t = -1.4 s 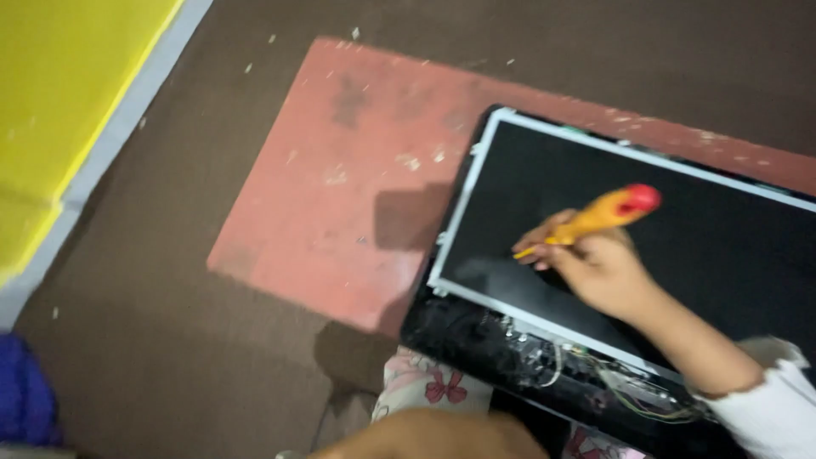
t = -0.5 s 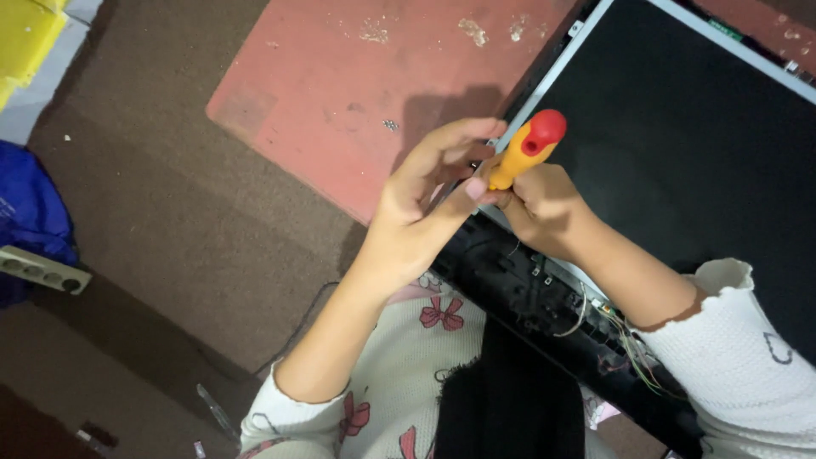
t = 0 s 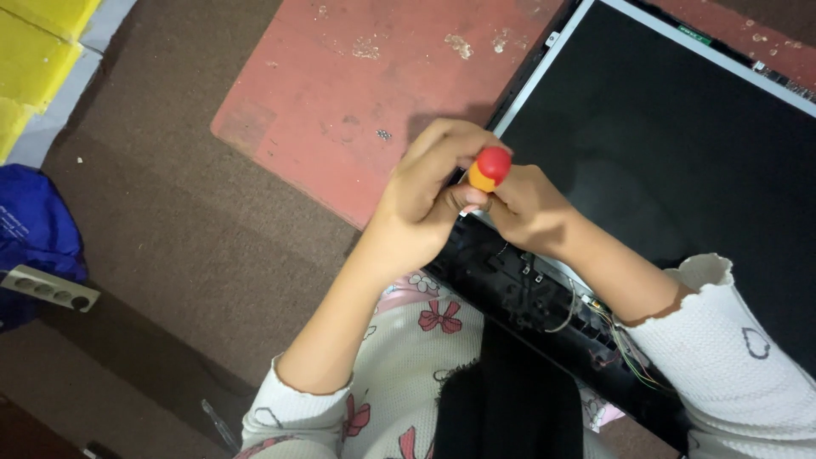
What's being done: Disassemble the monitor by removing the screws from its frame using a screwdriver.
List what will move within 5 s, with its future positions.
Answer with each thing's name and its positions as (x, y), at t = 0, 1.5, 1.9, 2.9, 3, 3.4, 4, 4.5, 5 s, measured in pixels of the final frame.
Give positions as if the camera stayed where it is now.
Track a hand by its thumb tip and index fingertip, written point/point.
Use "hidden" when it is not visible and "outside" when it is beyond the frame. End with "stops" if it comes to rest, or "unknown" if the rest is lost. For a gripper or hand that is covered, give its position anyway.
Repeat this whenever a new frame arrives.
yellow screwdriver with red cap: (486, 173) (445, 188) (485, 179) (452, 180) (458, 175) (472, 178) (457, 194) (441, 195) (463, 176)
left hand: (487, 185)/(499, 153) (489, 205)/(444, 198) (494, 205)/(513, 129) (472, 207)/(457, 170) (476, 202)/(460, 173) (491, 216)/(463, 180) (479, 215)/(457, 188) (473, 212)/(459, 185) (472, 202)/(465, 186)
right hand: (482, 192)/(473, 193) (465, 206)/(456, 212) (473, 196)/(469, 212) (465, 197)/(457, 199) (466, 202)/(462, 198) (465, 201)/(454, 199) (456, 209)/(459, 208) (455, 212)/(448, 187) (464, 205)/(458, 203)

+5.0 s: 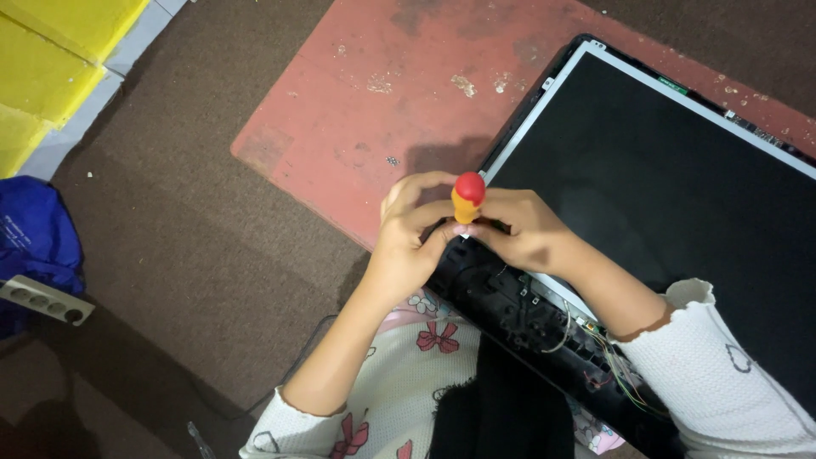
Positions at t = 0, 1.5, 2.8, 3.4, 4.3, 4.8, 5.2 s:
yellow screwdriver with red cap: (467, 201) (472, 189) (526, 138) (542, 136) hidden hidden hidden
left hand: (474, 224)/(469, 210) (473, 221)/(470, 201) (468, 231)/(462, 221) (367, 180)/(374, 184) (423, 133)/(424, 128) (416, 138)/(422, 121) (407, 141)/(418, 117)
right hand: (467, 228)/(461, 226) (457, 232)/(456, 222) (480, 199)/(474, 196) (490, 192)/(484, 184) unknown

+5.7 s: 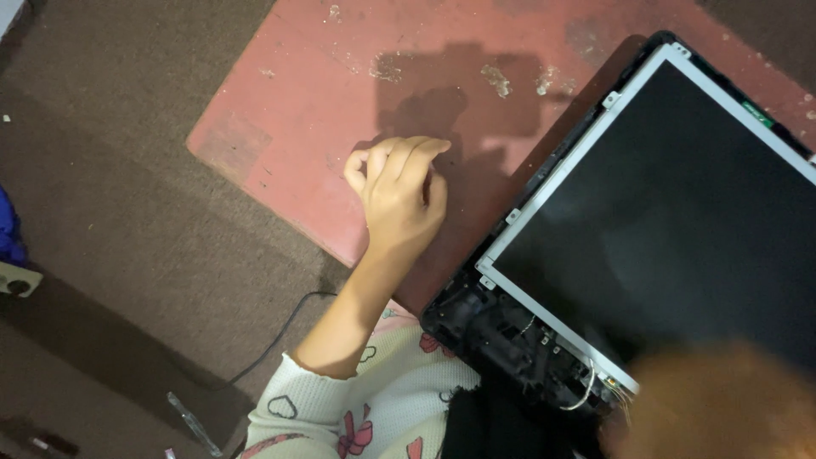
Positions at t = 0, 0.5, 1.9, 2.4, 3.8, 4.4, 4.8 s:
yellow screwdriver with red cap: hidden (619, 191) (587, 194) (557, 218) (565, 204) (562, 212) (546, 194)
left hand: (422, 173)/(445, 148) (437, 168)/(452, 150) (590, 223)/(582, 205) (599, 253)/(565, 208) (568, 241)/(584, 217) (571, 237)/(568, 218) (548, 225)/(538, 213)
right hand: (576, 348)/(500, 308) (539, 216)/(532, 216) (546, 203)/(535, 212) (547, 235)/(535, 209) (536, 206)/(542, 213) (535, 207)/(539, 212) (527, 223)/(526, 212)

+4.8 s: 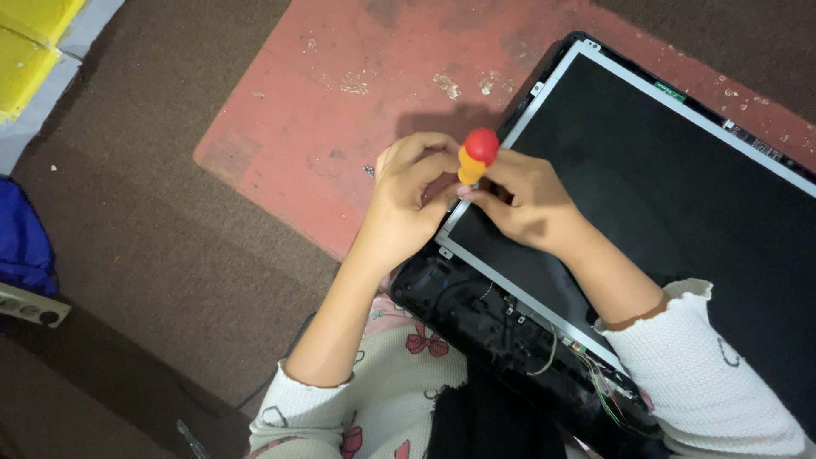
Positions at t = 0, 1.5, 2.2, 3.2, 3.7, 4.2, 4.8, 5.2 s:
yellow screwdriver with red cap: (474, 161) (470, 179) (503, 176) (472, 164) (490, 155) (491, 165) (480, 168) (470, 162)
right hand: (467, 191)/(465, 182) (466, 193)/(463, 185) (476, 185)/(476, 180) (464, 186)/(469, 193) (474, 184)/(485, 194) (472, 188)/(482, 193) (473, 187)/(475, 193) (463, 191)/(467, 192)

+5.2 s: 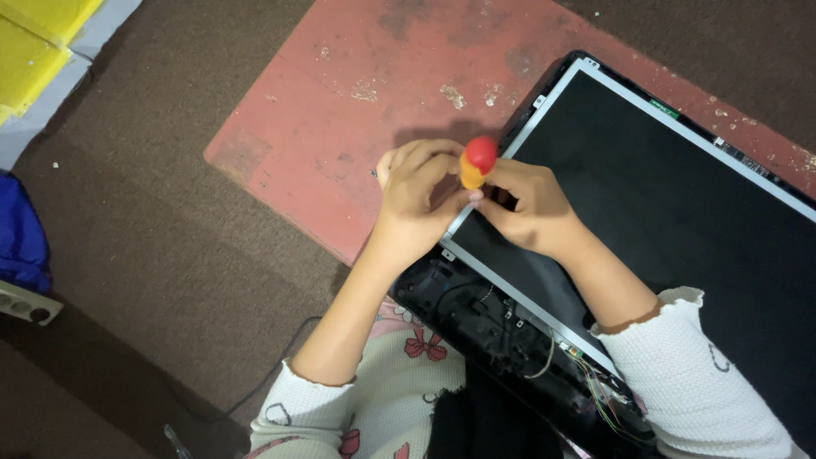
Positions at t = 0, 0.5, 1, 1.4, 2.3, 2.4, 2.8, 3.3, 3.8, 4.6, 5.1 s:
yellow screwdriver with red cap: (476, 166) (494, 151) (504, 164) (489, 167) (487, 182) (501, 161) (480, 183) (565, 122) (582, 97) (583, 105) (576, 101)
left hand: (487, 194)/(465, 177) (483, 187)/(477, 172) (494, 196)/(483, 173) (489, 193)/(472, 180) (498, 200)/(481, 174) (490, 191)/(479, 178) (490, 197)/(471, 183) (440, 182)/(442, 171) (500, 187)/(494, 169) (397, 156)/(387, 154) (401, 148)/(396, 148)
right hand: (467, 193)/(471, 195) (476, 187)/(476, 197) (486, 192)/(491, 201) (472, 191)/(480, 199) (484, 190)/(484, 199) (481, 188)/(486, 199) (471, 191)/(479, 199) (486, 172)/(484, 170) (526, 148)/(522, 150) (508, 170)/(510, 164) (504, 172)/(506, 167)

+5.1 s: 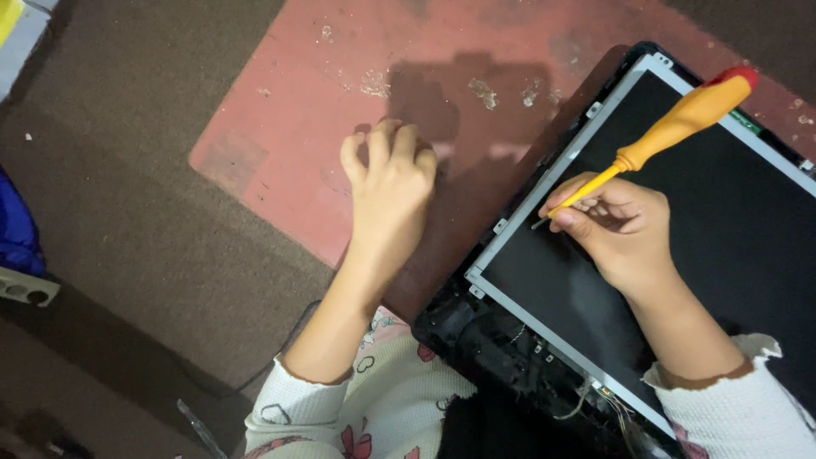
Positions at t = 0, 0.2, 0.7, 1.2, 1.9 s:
left hand: (425, 170)/(420, 171) (421, 171)/(422, 166) (420, 171)/(417, 171) (445, 170)/(451, 166) (433, 164)/(436, 166)

